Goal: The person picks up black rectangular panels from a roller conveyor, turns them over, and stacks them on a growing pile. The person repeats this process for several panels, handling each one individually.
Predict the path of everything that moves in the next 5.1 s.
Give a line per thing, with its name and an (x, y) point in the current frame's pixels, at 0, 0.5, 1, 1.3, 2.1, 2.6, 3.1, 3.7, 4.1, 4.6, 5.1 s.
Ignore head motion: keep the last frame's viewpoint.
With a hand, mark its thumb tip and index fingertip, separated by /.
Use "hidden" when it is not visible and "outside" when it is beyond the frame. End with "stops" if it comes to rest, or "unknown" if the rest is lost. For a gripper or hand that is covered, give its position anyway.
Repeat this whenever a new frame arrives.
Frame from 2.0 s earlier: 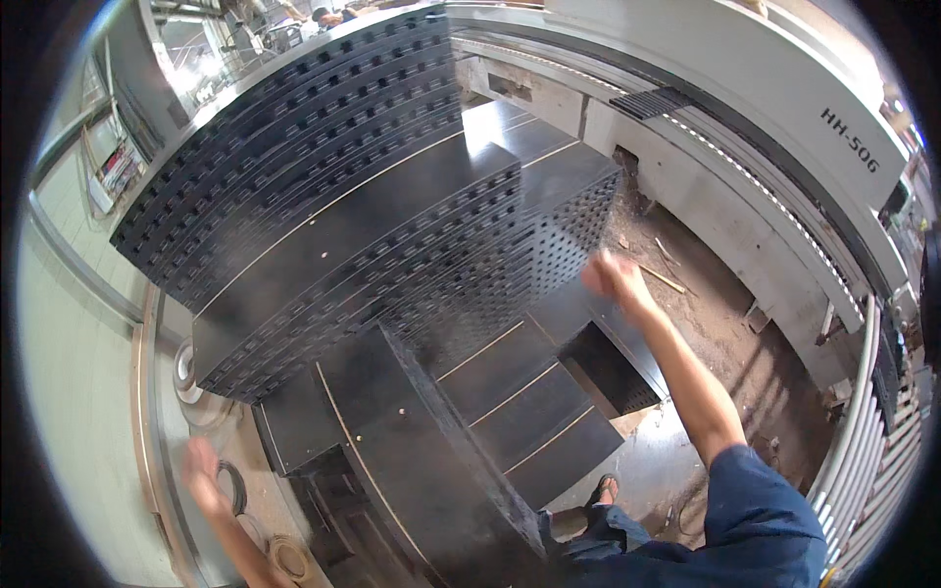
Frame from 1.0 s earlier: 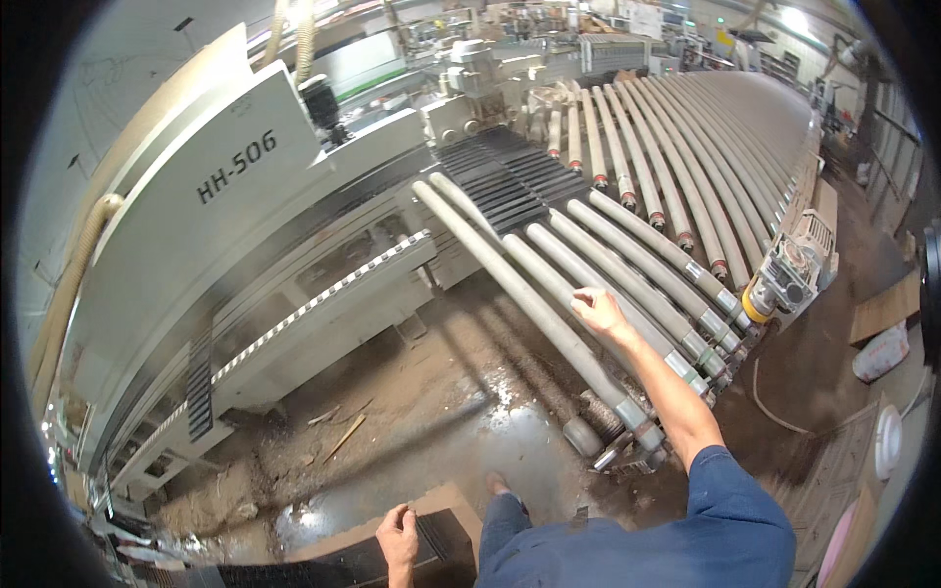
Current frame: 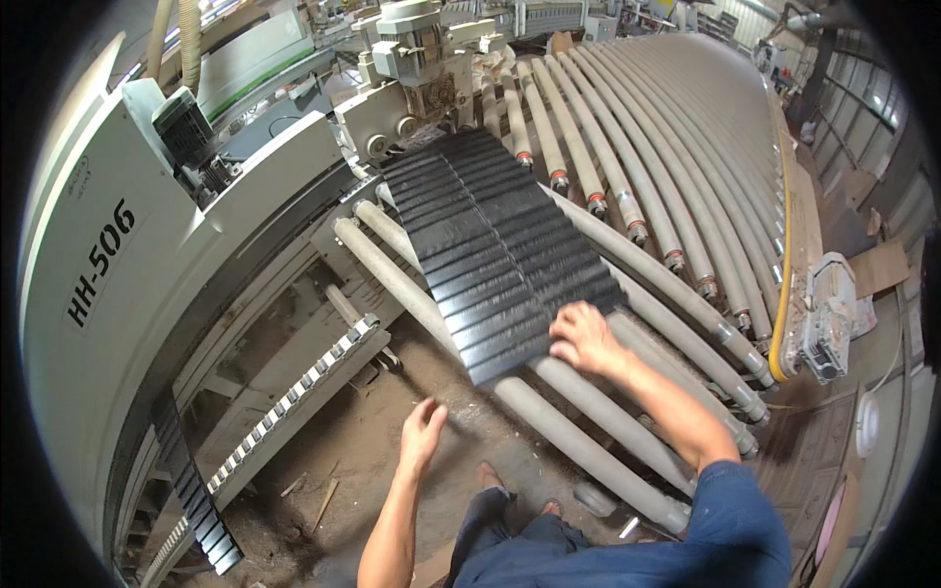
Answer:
black grooved rectangular panel: (462, 262) (558, 361) (623, 373) (688, 390) (662, 385) (647, 383) (645, 383) (644, 366) stops
black grooved rectangular panel: (526, 235) (681, 384) (712, 419) (775, 443) hidden hidden hidden hidden hidden hidden hidden
black grooved rectangular panel: (191, 485) (191, 485) (191, 485) (191, 485) (191, 485) (191, 485) (191, 485) (435, 219) (425, 242) (437, 301) (505, 331)
left hand: (441, 409)/(432, 399) (504, 460)/(497, 438) (536, 427)/(521, 404) (623, 462)/(616, 444) (577, 456)/(551, 435) (569, 467)/(559, 455) (559, 458)/(552, 455) (487, 467)/(491, 459) (466, 419)/(469, 408) (430, 385)/(438, 380) (421, 443)/(417, 411)
right hand: (555, 353)/(558, 334) (600, 534)/(592, 518) (573, 523)/(581, 502) (626, 512)/(637, 476) (605, 506)/(641, 478) (614, 503)/(643, 475) (605, 497)/(644, 470) (540, 296)/(524, 268) (502, 336)/(499, 324) (467, 444)/(457, 421) (594, 411)/(599, 386)

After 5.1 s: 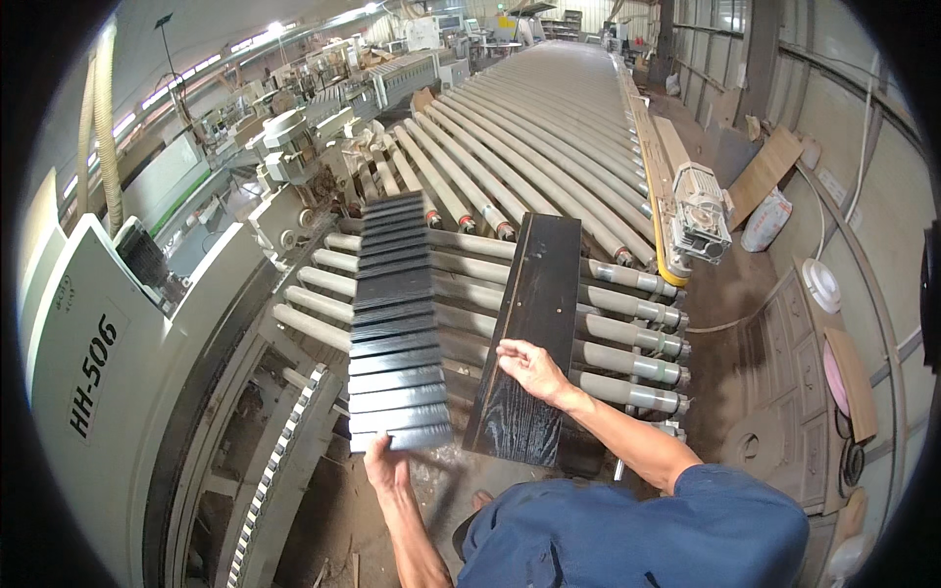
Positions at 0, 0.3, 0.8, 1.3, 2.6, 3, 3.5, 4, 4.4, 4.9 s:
black grooved rectangular panel: (394, 312) (528, 318) (541, 316) (535, 323) (537, 328) (535, 336) (541, 313) stops
black grooved rectangular panel: hidden hidden hidden (215, 514) (215, 514) (215, 514) (215, 514) (215, 514) (215, 514) (227, 318)
left hand: (382, 436)/(373, 416) (466, 454)/(461, 430) (480, 455)/(495, 471) (505, 439)/(497, 437) (506, 427)/(502, 430) (501, 429)/(500, 424) (448, 511)/(455, 510) (485, 583)/(492, 584) (468, 563)/(476, 562) (465, 572)/(473, 572)
right hand: (502, 362)/(501, 345) (547, 330)/(568, 321) (556, 341)/(580, 321) (564, 335)/(579, 314) (569, 330)/(581, 311) (544, 317)/(559, 285) (402, 418)/(382, 397) (374, 449)/(354, 432) (388, 419)/(373, 399) (408, 364)/(400, 346)

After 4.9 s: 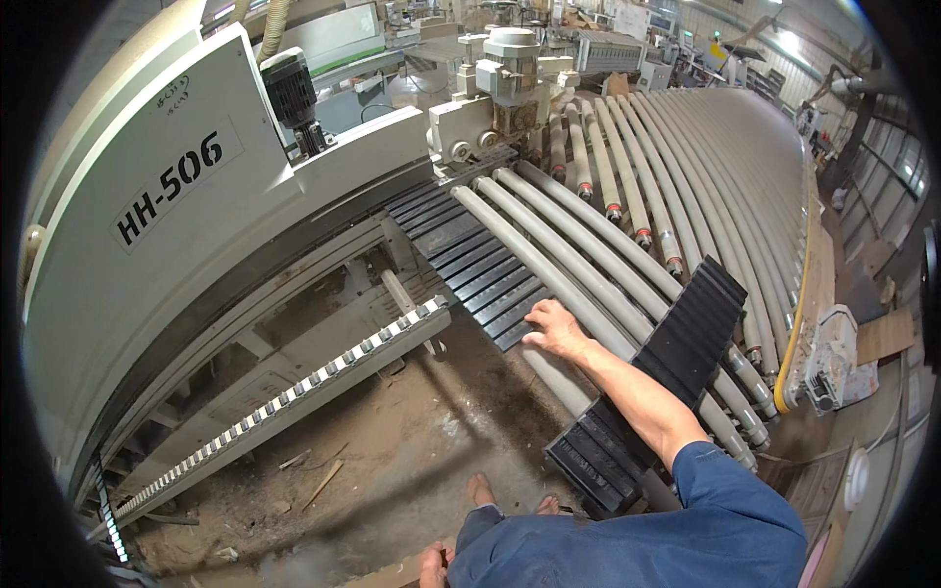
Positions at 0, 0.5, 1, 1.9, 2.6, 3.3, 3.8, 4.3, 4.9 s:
black grooved rectangular panel: (679, 360) (679, 360) (679, 360) (679, 360) hidden hidden hidden hidden (690, 422)
black grooved rectangular panel: (470, 262) (496, 207) (521, 254) (857, 394) (873, 435) (779, 401) (733, 404) (662, 411) (796, 448)
left hand: (437, 543)/(443, 546) (417, 512)/(424, 517) (462, 404)/(477, 407) (608, 337)/(604, 354) (626, 374)/(606, 340) (569, 450)/(561, 434) (470, 501)/(468, 480) (406, 505)/(407, 486) (518, 429)/(514, 374)
right hand: (527, 341)/(529, 319) (561, 317)/(565, 299) (511, 403)/(529, 389) (663, 483)/(629, 455) (637, 486)/(636, 478) (677, 454)/(675, 445) (730, 364)/(739, 354) (699, 338)/(683, 359) (804, 453)/(802, 426)

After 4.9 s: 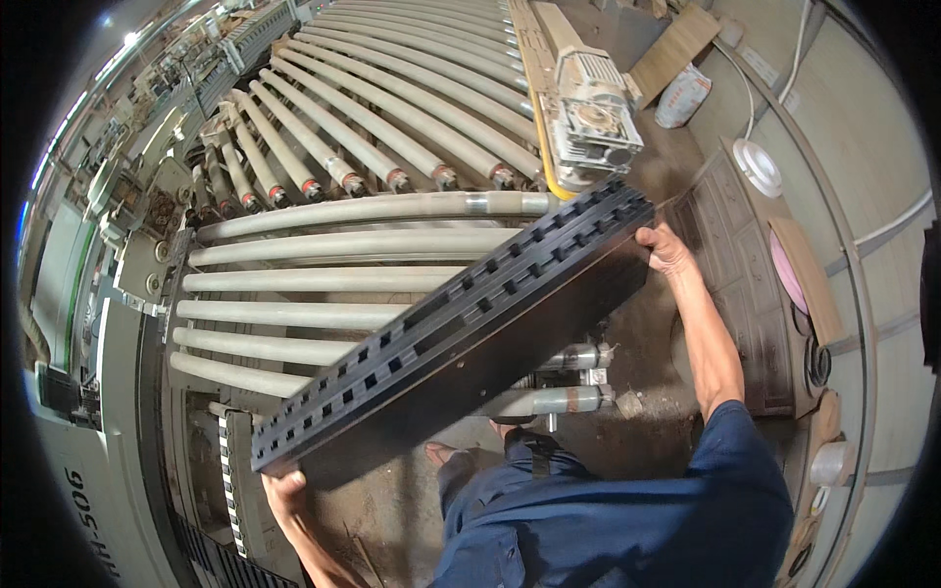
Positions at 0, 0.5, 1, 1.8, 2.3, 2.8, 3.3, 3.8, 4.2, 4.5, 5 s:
black grooved rectangular panel: (457, 304) (501, 322) (502, 306) (515, 304) (450, 327) (504, 535) outside hidden hidden hidden hidden
black grooved rectangular panel: (448, 290) (495, 304) (494, 293) (506, 289) (442, 315) (493, 539) outside hidden hidden hidden hidden
black grooved rectangular panel: (465, 318) (497, 336) (518, 311) (537, 308) (469, 307) (494, 482) outside hidden hidden hidden hidden
black grooved rectangular panel: (482, 360) (515, 349) (521, 339) (534, 334) (480, 376) (557, 532) outside outside outside outside hidden
left hand: (300, 478)/(277, 431) (330, 455)/(313, 425) (355, 447)/(324, 408) (363, 454)/(324, 410) (383, 461)/(325, 428) outside outside unknown
right hand: (642, 235)/(621, 202) (665, 265)/(650, 231) (708, 214)/(672, 207) (713, 210)/(675, 206) (653, 179)/(629, 177) (432, 247)/(414, 264) outside outside outside unknown

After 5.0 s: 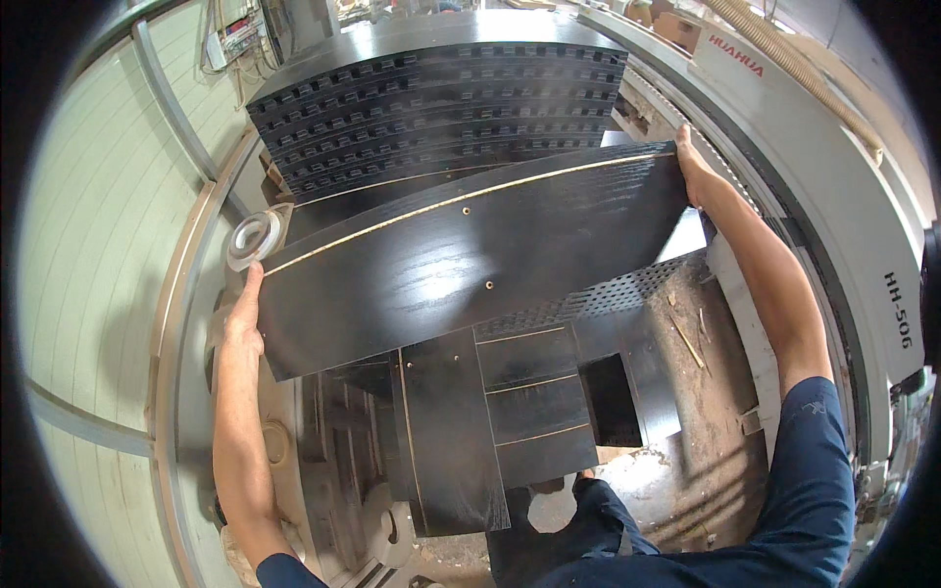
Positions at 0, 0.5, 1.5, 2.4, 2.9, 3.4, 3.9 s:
black grooved rectangular panel: (473, 257) (473, 241) (475, 226) (451, 188) (449, 175) (469, 168) (460, 171)
left hand: (253, 261)/(268, 278) (264, 251)/(274, 272) (241, 252)/(246, 267) (340, 225)/(350, 237) (340, 206)/(355, 244) (265, 227)/(277, 231) (244, 244)/(258, 252)
right hand: (679, 126)/(651, 155) (659, 113)/(643, 146) (621, 137)/(616, 167) (627, 130)/(610, 160) (635, 126)/(612, 146) (683, 173)/(643, 168) (679, 182)/(645, 177)

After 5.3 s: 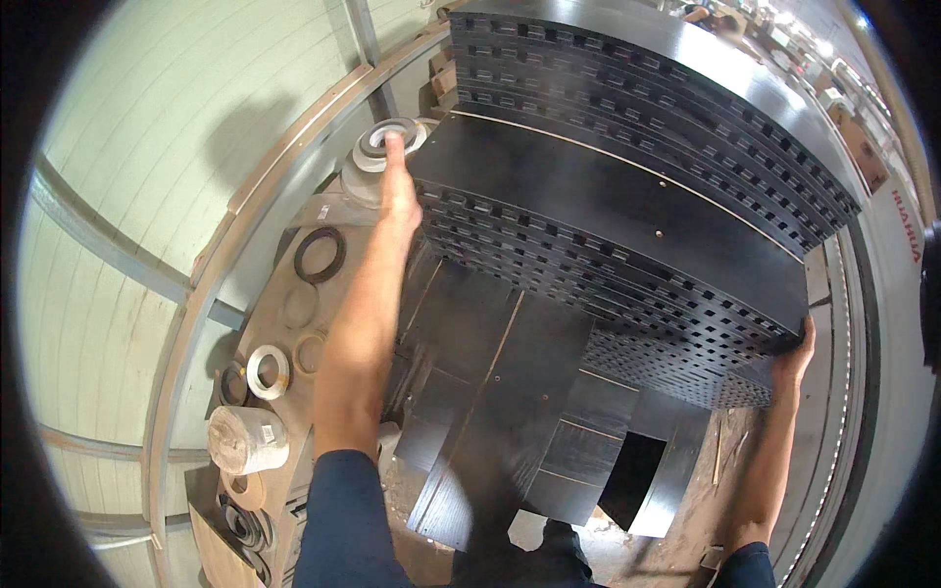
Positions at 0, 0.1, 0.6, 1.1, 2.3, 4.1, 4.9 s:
black grooved rectangular panel: (632, 203) (635, 204) (646, 210) (643, 208) (648, 224) hidden (622, 175)
left hand: (387, 137)/(414, 138) (389, 137)/(416, 138) (367, 140)/(395, 135) (429, 120)/(448, 132) (425, 112)/(456, 135) (478, 569)/(462, 567) (392, 373)/(391, 369)
right hand: (812, 318)/(798, 309) (815, 322)/(802, 314) (816, 327)/(804, 316) (818, 319)/(802, 309) (809, 275)/(794, 274) unknown

